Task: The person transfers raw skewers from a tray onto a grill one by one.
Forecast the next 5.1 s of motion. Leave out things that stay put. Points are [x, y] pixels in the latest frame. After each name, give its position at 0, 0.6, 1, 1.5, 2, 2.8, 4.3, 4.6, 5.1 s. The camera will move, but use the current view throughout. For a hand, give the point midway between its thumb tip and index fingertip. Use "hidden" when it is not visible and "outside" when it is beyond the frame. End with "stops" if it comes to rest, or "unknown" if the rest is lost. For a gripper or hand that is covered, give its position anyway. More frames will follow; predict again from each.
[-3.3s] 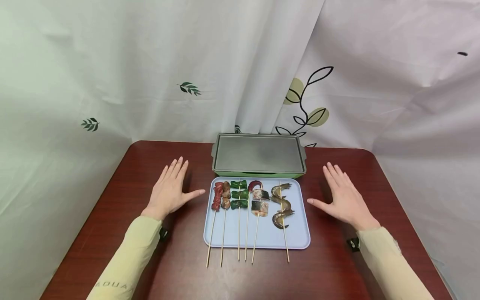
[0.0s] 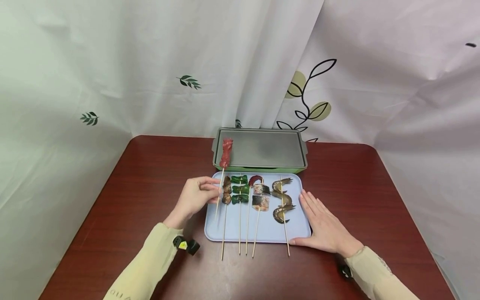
red meat skewer: [225, 160] [223, 147] stops
left hand: [217, 188] [216, 166] [216, 167] [217, 178] [219, 177] [212, 198] [221, 228] stops

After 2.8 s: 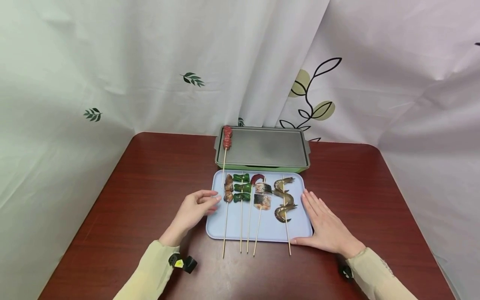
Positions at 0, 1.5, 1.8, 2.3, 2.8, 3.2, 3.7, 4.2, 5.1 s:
brown meat skewer: [229, 197] [229, 196] [229, 196] [231, 195] [242, 194] [249, 187] [252, 166] [250, 142] [237, 144]
left hand: [214, 197] [222, 226] [222, 225] [221, 228] [227, 229] [234, 224] [240, 203] [241, 174] [233, 166]

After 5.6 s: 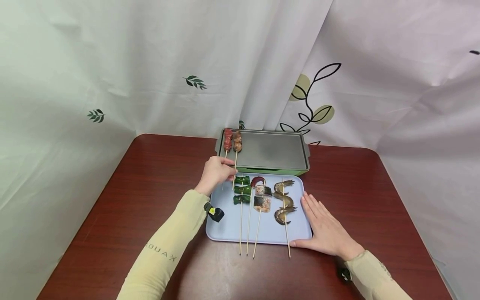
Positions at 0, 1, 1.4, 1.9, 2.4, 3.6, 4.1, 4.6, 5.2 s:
green pepper skewer: [241, 199] [241, 199] [241, 199] [241, 199] [241, 199] [241, 198] [244, 196] [254, 198] [265, 178]
left hand: [233, 169] [230, 175] [235, 197] [235, 220] [238, 226] [237, 226] [238, 226] [244, 231] [254, 215]

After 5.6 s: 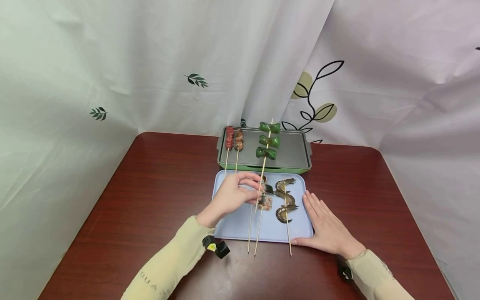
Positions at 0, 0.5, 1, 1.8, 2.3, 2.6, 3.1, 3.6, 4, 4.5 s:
green pepper skewer: [266, 152] [258, 135] [255, 141] [252, 148] stops
left hand: [259, 189] [254, 163] [251, 165] [248, 170] [247, 169] [250, 176] [249, 207] [247, 221] [249, 226] [248, 225]

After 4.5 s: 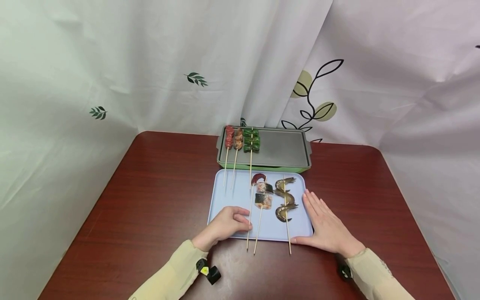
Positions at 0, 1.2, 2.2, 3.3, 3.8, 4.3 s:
octopus tentacle skewer: [253, 184] [262, 183] [273, 156] [264, 137] [263, 139] [262, 140]
left hand: [248, 224] [253, 226] [264, 201] [264, 161] [263, 163] [260, 164]

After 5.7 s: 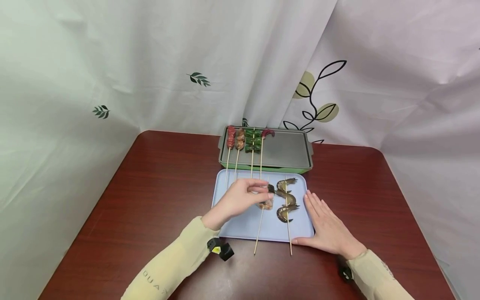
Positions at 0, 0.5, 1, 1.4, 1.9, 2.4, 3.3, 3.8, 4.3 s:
fish chunk skewer: [265, 203] [265, 203] [265, 203] [265, 200] [264, 200] [265, 200] [273, 201] [284, 179] [284, 144]
left hand: [269, 191] [259, 212] [256, 227] [258, 229] [258, 228] [258, 228] [262, 232] [276, 212] [282, 170]

